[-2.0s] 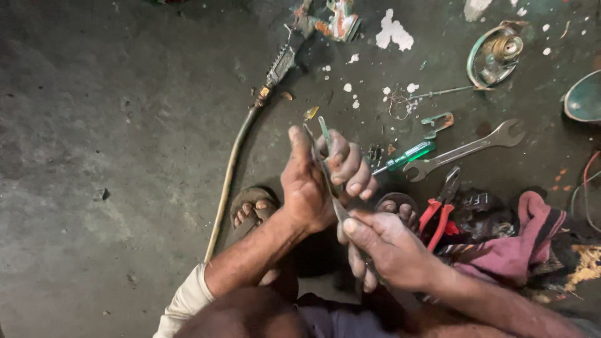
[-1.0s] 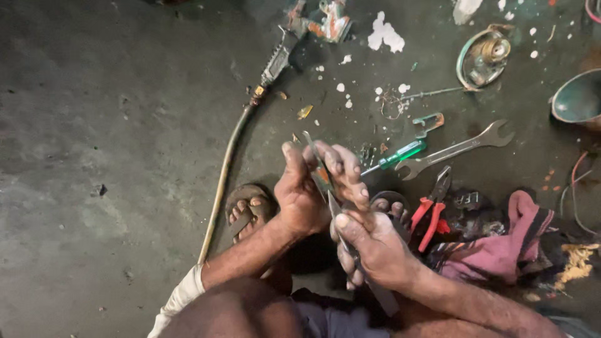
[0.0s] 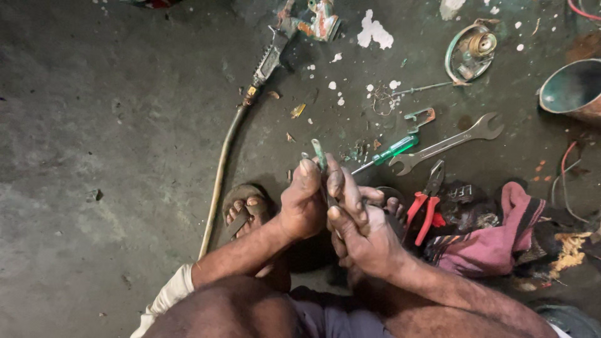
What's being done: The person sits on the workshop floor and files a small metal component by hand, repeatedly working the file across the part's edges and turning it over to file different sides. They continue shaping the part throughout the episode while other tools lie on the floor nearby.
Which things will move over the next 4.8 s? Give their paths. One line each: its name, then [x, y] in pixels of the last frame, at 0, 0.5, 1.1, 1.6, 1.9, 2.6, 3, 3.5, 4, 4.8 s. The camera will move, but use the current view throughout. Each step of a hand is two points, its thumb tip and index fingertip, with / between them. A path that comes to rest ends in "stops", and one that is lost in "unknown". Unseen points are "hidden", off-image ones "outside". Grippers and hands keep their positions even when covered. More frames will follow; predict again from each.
forked metal trigger lever with green paint: [321, 171] [324, 180] [325, 168] [333, 170] [316, 178] [313, 152] [302, 194] [328, 152] [339, 152] [366, 175]
flat pointed metal file blade: [333, 214] [342, 231] [342, 214] [347, 209] [366, 201] [328, 191] [338, 184] [350, 174] [376, 162] [376, 161]
left hand: [304, 162]/[334, 190] [291, 152]/[358, 163] [302, 163]/[347, 175] [309, 152]/[361, 168] [286, 145]/[354, 142] [299, 155]/[336, 156] [280, 155]/[321, 178] [324, 174]/[338, 153] [336, 177]/[344, 145] [351, 191]/[363, 164]
right hand: [335, 214]/[336, 229] [338, 217]/[332, 235] [340, 210]/[339, 225] [348, 207]/[339, 183] [368, 213]/[364, 181] [347, 201]/[329, 165] [322, 217]/[306, 191] [349, 185]/[345, 145] [376, 180]/[381, 143] [379, 183]/[385, 188]

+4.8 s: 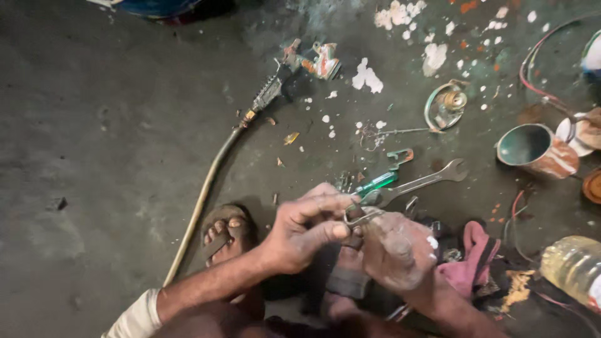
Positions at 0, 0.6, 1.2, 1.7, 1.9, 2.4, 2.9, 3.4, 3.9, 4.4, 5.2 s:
forked metal trigger lever with green paint: [359, 216] [349, 199] [338, 196] [328, 198] [319, 204] [309, 195] [281, 196] [263, 116] [284, 142] [328, 209] [326, 225]
flat pointed metal file blade: [368, 203] [350, 194] [347, 198] [340, 207] [334, 206] [319, 217] [309, 215] [351, 197] [324, 212] [333, 239] [368, 290]
left hand: [343, 230]/[355, 204] [339, 213]/[349, 191] [332, 221]/[333, 188] [324, 224]/[328, 193] [322, 223]/[323, 197] [309, 218]/[312, 199] [300, 193]/[307, 164] [256, 165]/[256, 146] [286, 157]/[290, 113] [323, 224]/[325, 176] [316, 220]/[313, 210]
right hand: [368, 223]/[377, 230] [352, 216]/[356, 205] [348, 220]/[354, 204] [348, 223]/[349, 203] [346, 230]/[349, 204] [318, 227]/[326, 204] [309, 227]/[309, 215] [344, 212]/[347, 195] [323, 227]/[327, 210] [341, 245]/[348, 209] [329, 277]/[361, 238]

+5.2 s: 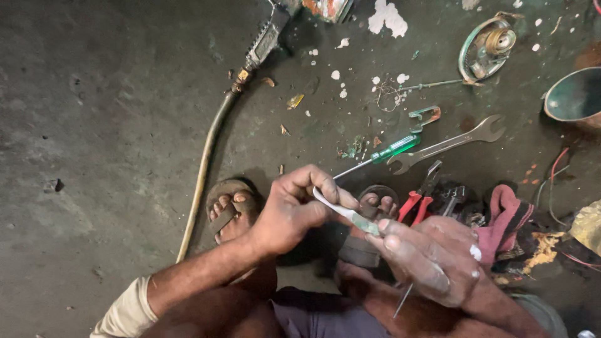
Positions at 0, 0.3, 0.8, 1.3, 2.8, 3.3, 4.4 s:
forked metal trigger lever with green paint: [349, 214] [367, 219] [363, 195] [374, 201] [355, 192] [360, 204] [322, 236]
flat pointed metal file blade: [404, 299] [415, 214] [414, 195] [388, 192] [364, 196] [360, 211] [319, 227]
left hand: [336, 205]/[333, 195] [347, 223]/[366, 208] [331, 222]/[356, 186] [354, 215]/[358, 197] [351, 213]/[352, 187] [360, 229]/[365, 199] [316, 269]/[330, 222]
right hand: [354, 275]/[397, 240] [396, 212]/[418, 185] [417, 209]/[419, 185] [388, 202]/[393, 186] [363, 198]/[367, 193] [357, 218]/[356, 207] [315, 252]/[315, 261]

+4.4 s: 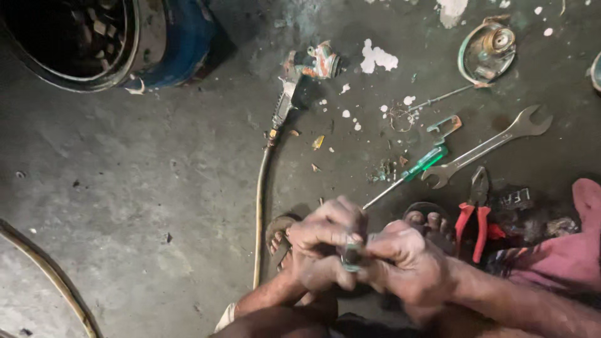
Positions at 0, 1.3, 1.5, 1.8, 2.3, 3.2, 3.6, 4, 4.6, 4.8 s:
forked metal trigger lever with green paint: [351, 255] [317, 196] [378, 227] [372, 228] [343, 233] [341, 284] [337, 272] [331, 284] [320, 277] [320, 274]
flat pointed metal file blade: [361, 252] [392, 209] [428, 199] [476, 226] [410, 238] [370, 287] [368, 254] [363, 284] [352, 270] [346, 285]
left hand: [350, 286]/[355, 242] [314, 215]/[310, 187] [350, 243]/[358, 211] [362, 262]/[355, 196] [365, 243]/[360, 216] [348, 260]/[347, 250] [355, 255]/[348, 243] [341, 256]/[347, 251] [346, 280]/[338, 255] [333, 289]/[337, 253]
right hand: [359, 275]/[362, 284] [396, 244]/[393, 230] [406, 224]/[396, 200] [419, 235]/[415, 223] [414, 241]/[396, 209] [388, 276]/[394, 270] [377, 266]/[378, 245] [379, 289]/[378, 274] [371, 275]/[372, 259] [361, 292]/[358, 281]

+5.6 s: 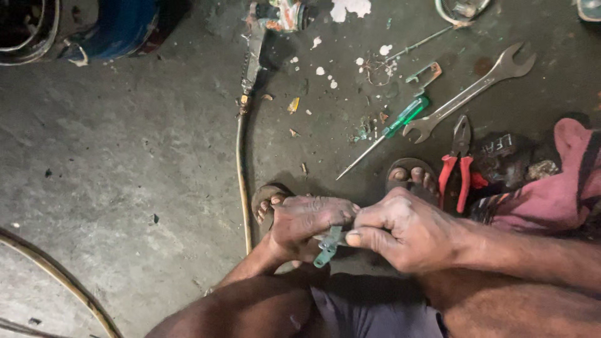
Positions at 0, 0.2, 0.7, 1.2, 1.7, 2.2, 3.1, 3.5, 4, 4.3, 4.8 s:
forked metal trigger lever with green paint: [330, 243] [330, 240] [331, 243] [347, 251] [344, 241] [368, 244] [361, 235] [313, 157] [290, 168] [313, 168] [307, 172]
flat pointed metal file blade: [344, 239] [351, 250] [345, 228] [361, 245] [363, 228] [358, 251] [354, 245] [329, 190] [325, 183] [330, 179] [323, 175]
left hand: [342, 234]/[346, 216] [336, 220]/[335, 206] [332, 225]/[334, 205] [337, 228]/[344, 211] [327, 227]/[330, 202] [328, 243]/[349, 221] [346, 239]/[349, 220] [301, 139]/[320, 145] [271, 132]/[294, 163] [302, 151]/[325, 162] [289, 135]/[311, 163]
right hand: [353, 240]/[365, 243] [372, 251]/[371, 248] [352, 234]/[360, 222] [354, 292]/[383, 238] [352, 280]/[387, 223] [368, 288]/[382, 233] [371, 277]/[371, 211] [327, 206]/[336, 178] [327, 194]/[329, 177] [334, 188]/[335, 183] [324, 180]/[325, 172]

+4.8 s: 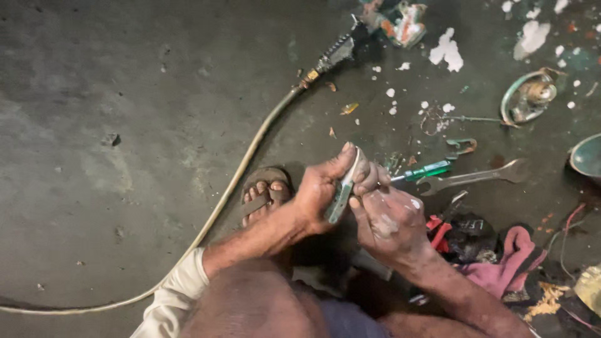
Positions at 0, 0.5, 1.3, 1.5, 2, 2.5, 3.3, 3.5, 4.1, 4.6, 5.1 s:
forked metal trigger lever with green paint: [345, 186] [317, 181] [325, 174] [332, 178] [332, 179] [327, 185] [322, 184] [324, 183] [340, 177] [345, 171] [333, 174]
flat pointed metal file blade: [355, 195] [334, 234] [337, 200] [335, 196] [336, 190] [328, 214] [315, 218] [316, 221] [347, 208] [354, 181] [322, 212]
left hand: [345, 143]/[354, 180] [313, 125]/[337, 160] [321, 138]/[338, 153] [330, 143]/[347, 160] [323, 142]/[348, 161] [324, 149]/[347, 171] [317, 143]/[338, 162] [322, 145]/[341, 160] [331, 134]/[360, 159] [340, 144]/[370, 137] [328, 146]/[351, 149]
right hand: [354, 200]/[358, 193] [335, 245]/[354, 246] [342, 204]/[350, 205] [339, 195]/[345, 198] [341, 194]/[342, 186] [329, 216]/[344, 215] [321, 222]/[340, 226] [320, 227]/[342, 232] [351, 213]/[350, 203] [361, 187]/[360, 169] [327, 218]/[334, 216]

